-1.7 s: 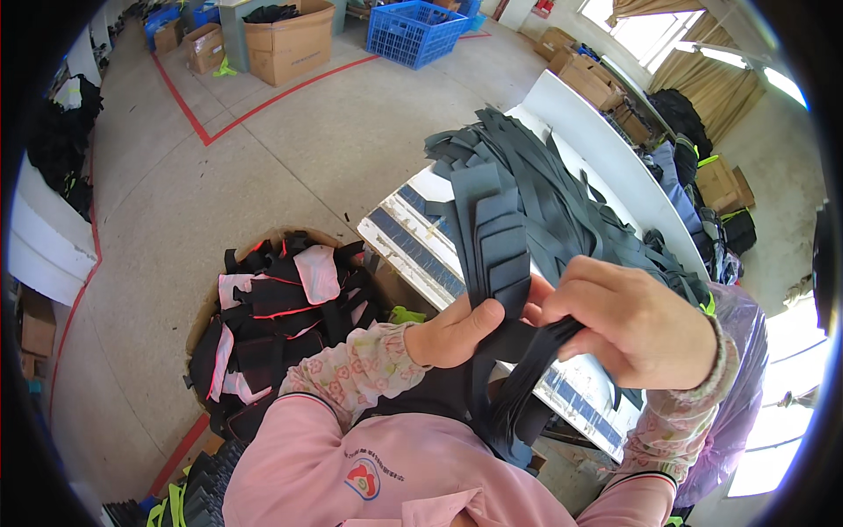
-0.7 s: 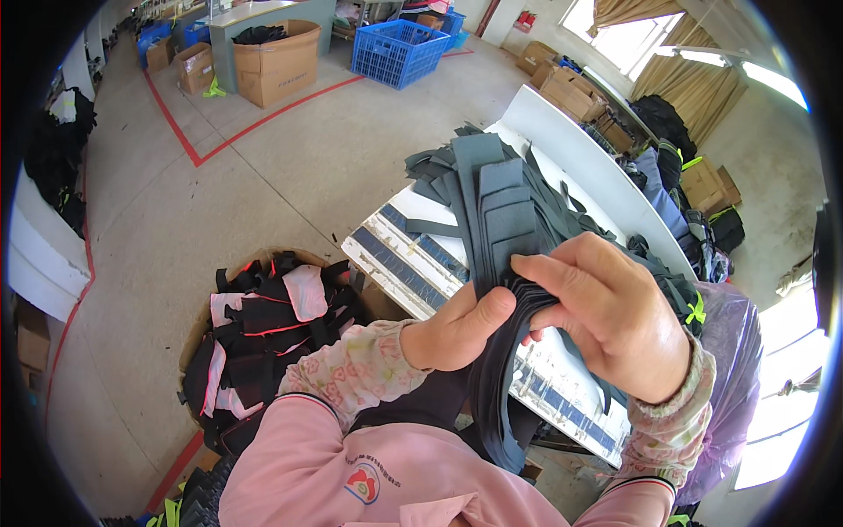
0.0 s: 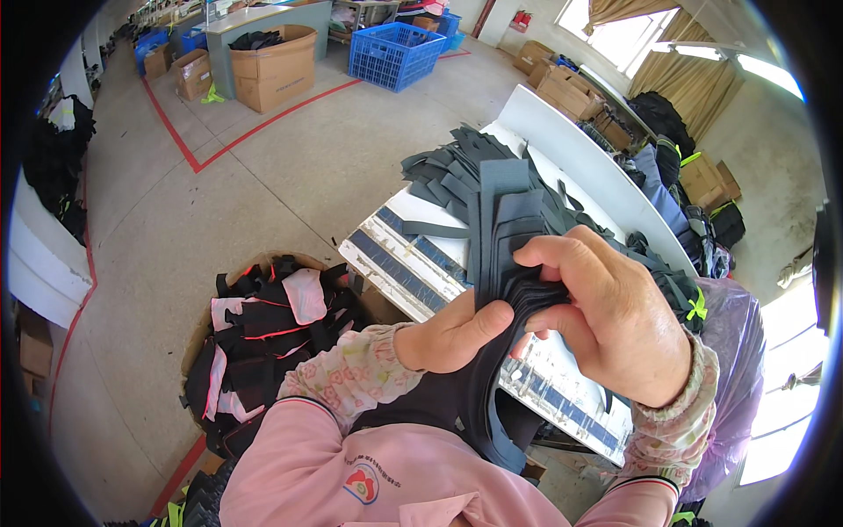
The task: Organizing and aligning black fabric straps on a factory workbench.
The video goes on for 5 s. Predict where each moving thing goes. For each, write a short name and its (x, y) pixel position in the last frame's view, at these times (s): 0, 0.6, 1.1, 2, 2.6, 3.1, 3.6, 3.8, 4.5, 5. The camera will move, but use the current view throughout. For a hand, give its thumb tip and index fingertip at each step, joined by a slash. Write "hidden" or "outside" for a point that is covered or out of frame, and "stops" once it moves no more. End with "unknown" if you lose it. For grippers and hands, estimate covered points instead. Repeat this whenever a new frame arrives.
bundle of black fabric straps: (487, 362) (480, 361) (479, 362) (483, 362) (487, 369) (491, 385) (492, 398) (491, 399) (488, 400) (497, 405)
left hand: (499, 303)/(547, 319) (470, 296)/(531, 327) (482, 293)/(540, 317) (466, 290)/(533, 292) (489, 308)/(535, 295) (495, 368)/(553, 339) (524, 397)/(559, 357) (519, 391)/(551, 347) (522, 390)/(549, 354) (527, 394)/(554, 340)
right hand: (542, 324)/(542, 273) (543, 321)/(539, 270) (545, 324)/(529, 257) (543, 319)/(538, 269) (551, 323)/(541, 262) (548, 341)/(523, 287) (542, 372)/(492, 300) (538, 381)/(483, 295) (540, 368)/(499, 306) (542, 367)/(506, 325)

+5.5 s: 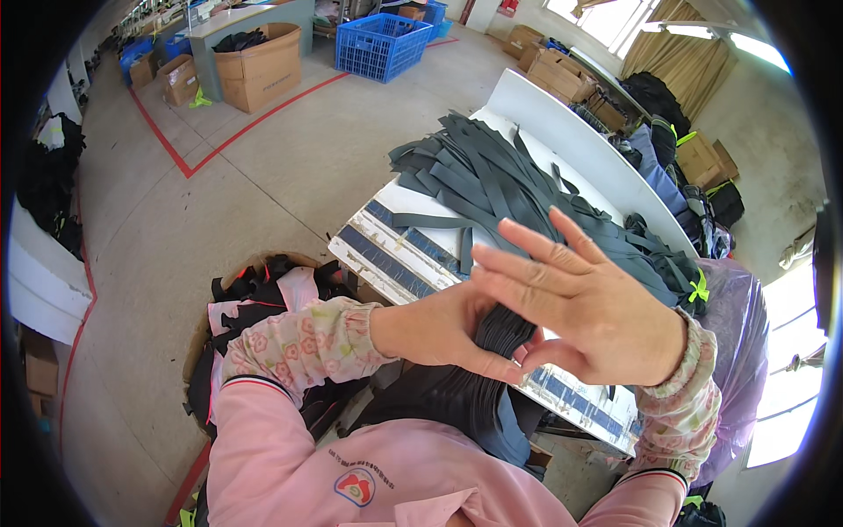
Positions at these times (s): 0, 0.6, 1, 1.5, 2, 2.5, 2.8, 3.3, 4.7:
bundle of black fabric straps: (487, 399) (486, 398) (486, 407) (486, 406) (488, 412) (490, 411) (489, 420) (516, 404) (539, 428)
left hand: (512, 386)/(538, 344) (506, 385)/(524, 351) (503, 397)/(521, 367) (508, 396)/(526, 369) (502, 399)/(527, 375) (507, 402)/(543, 362) (503, 413)/(535, 381) (539, 363)/(545, 338) (556, 417)/(562, 390)
right hand: (534, 366)/(481, 279) (546, 366)/(539, 325) (540, 370)/(539, 336) (540, 373)/(535, 334) (539, 355)/(542, 336) (541, 378)/(508, 320) (525, 378)/(499, 330) (535, 346)/(528, 307) (578, 393)/(573, 359)

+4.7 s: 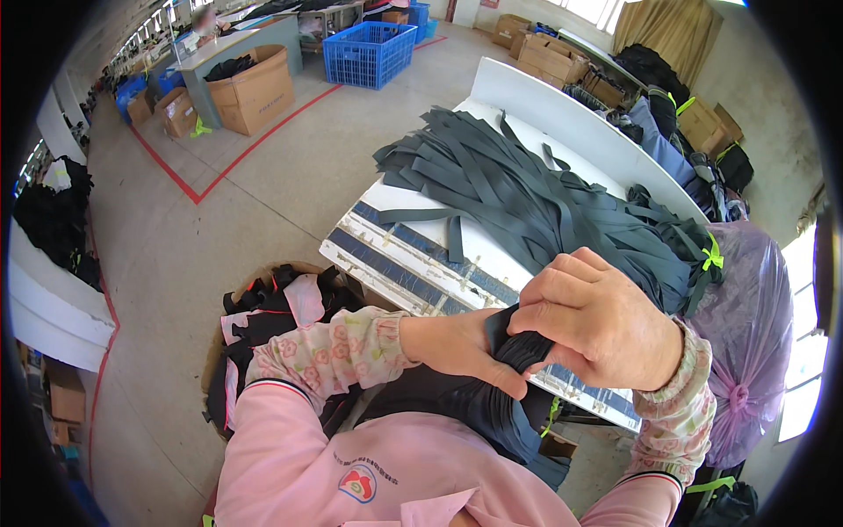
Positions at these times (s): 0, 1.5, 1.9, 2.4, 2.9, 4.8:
bundle of black fabric straps: (503, 411) (510, 401) (516, 375) (606, 374) (704, 434) (543, 237)
left hand: (525, 398)/(535, 369) (549, 348)/(548, 315) (497, 288)/(494, 287) (623, 268)/(615, 274) unknown
right hand: (547, 371)/(528, 331) (533, 330)/(521, 285) (517, 340)/(514, 338) (572, 308)/(557, 286) (720, 404)/(744, 368) (533, 443)/(552, 433)

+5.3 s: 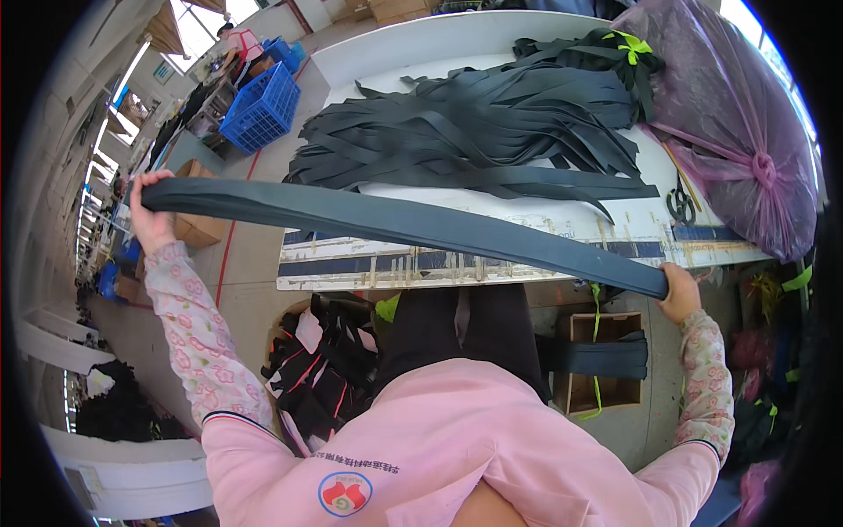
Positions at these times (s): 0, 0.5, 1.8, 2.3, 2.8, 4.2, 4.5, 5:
bundle of black fabric straps: (421, 225) (456, 254) (402, 260) (366, 261) (359, 261) (405, 258) (433, 260) (446, 255)
left hand: (153, 171)/(156, 179) (283, 255)/(288, 259) (291, 257)/(296, 262) (300, 249)/(304, 251) (312, 275)/(316, 266) (310, 266)/(307, 263) (304, 268)/(302, 266) (419, 277)/(423, 245)
right hand: (660, 300)/(662, 274) (675, 263)/(669, 243) (496, 256)/(491, 236) (334, 257)/(332, 244) (330, 253)/(333, 238) (469, 268)/(453, 250) (483, 270)/(472, 252) (478, 269)/(469, 247)

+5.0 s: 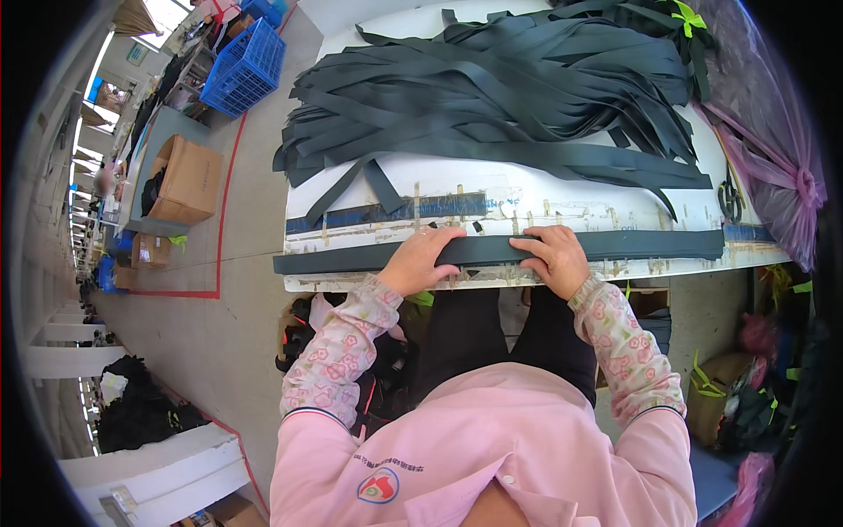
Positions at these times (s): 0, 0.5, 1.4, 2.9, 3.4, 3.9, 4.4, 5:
bundle of black fabric straps: (490, 249) (492, 253) (559, 248) (506, 251) (475, 254) (467, 254) (461, 252) (467, 254)
small white chalk piece: (508, 209) (508, 209) (508, 209) (509, 212) (500, 218) (471, 255) (462, 263) (474, 264)
left hand: (457, 275)/(461, 236) (453, 276)/(456, 249) (440, 272)/(442, 256) (446, 272)/(451, 258) (456, 271)/(458, 257) stops
right hand: (527, 266)/(518, 240) (527, 270)/(523, 235) (599, 259)/(621, 224) (521, 225)/(520, 215) (505, 226)/(516, 222) (481, 262)/(483, 255) (472, 265)/(472, 258) (488, 260)/(489, 257)

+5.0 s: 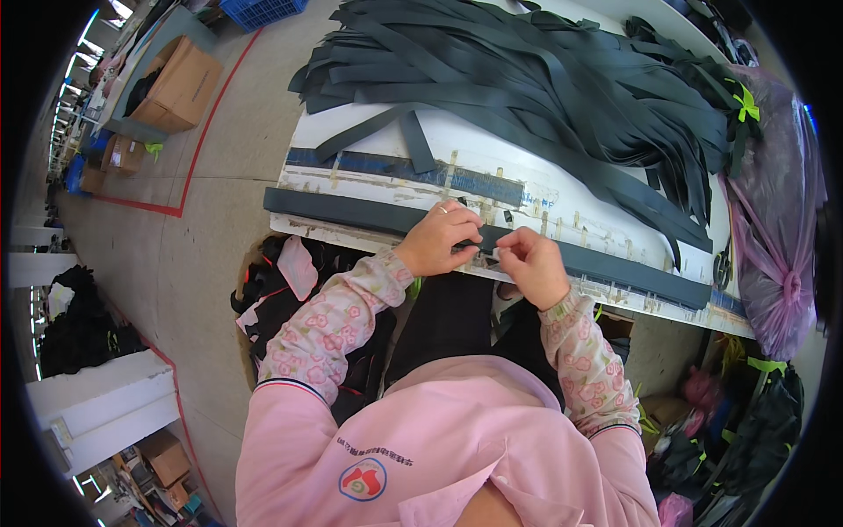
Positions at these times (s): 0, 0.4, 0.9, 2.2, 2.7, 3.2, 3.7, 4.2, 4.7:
bundle of black fabric straps: (487, 238) (529, 247) (531, 248) (479, 238) (485, 239) (526, 247) (526, 247) (487, 240) (481, 238)
small white chalk piece: (498, 252) (595, 269) (582, 267) (481, 246) (494, 250) (588, 272) (588, 269) (493, 247) (483, 252)
left hand: (473, 253)/(474, 244) (463, 251)/(463, 241) (456, 250)/(457, 238) (469, 242)/(473, 228) (475, 243)/(479, 230) (468, 253)/(466, 230) (466, 250)/(464, 230) (469, 232)/(477, 222) (473, 243)/(477, 229)
right hand: (508, 251)/(509, 248) (600, 270)/(601, 269) (590, 272)/(591, 268) (486, 247)/(486, 241) (506, 248)/(504, 245) (594, 274)/(594, 272) (595, 269)/(594, 266) (501, 247)/(501, 238) (492, 249)/(492, 244)

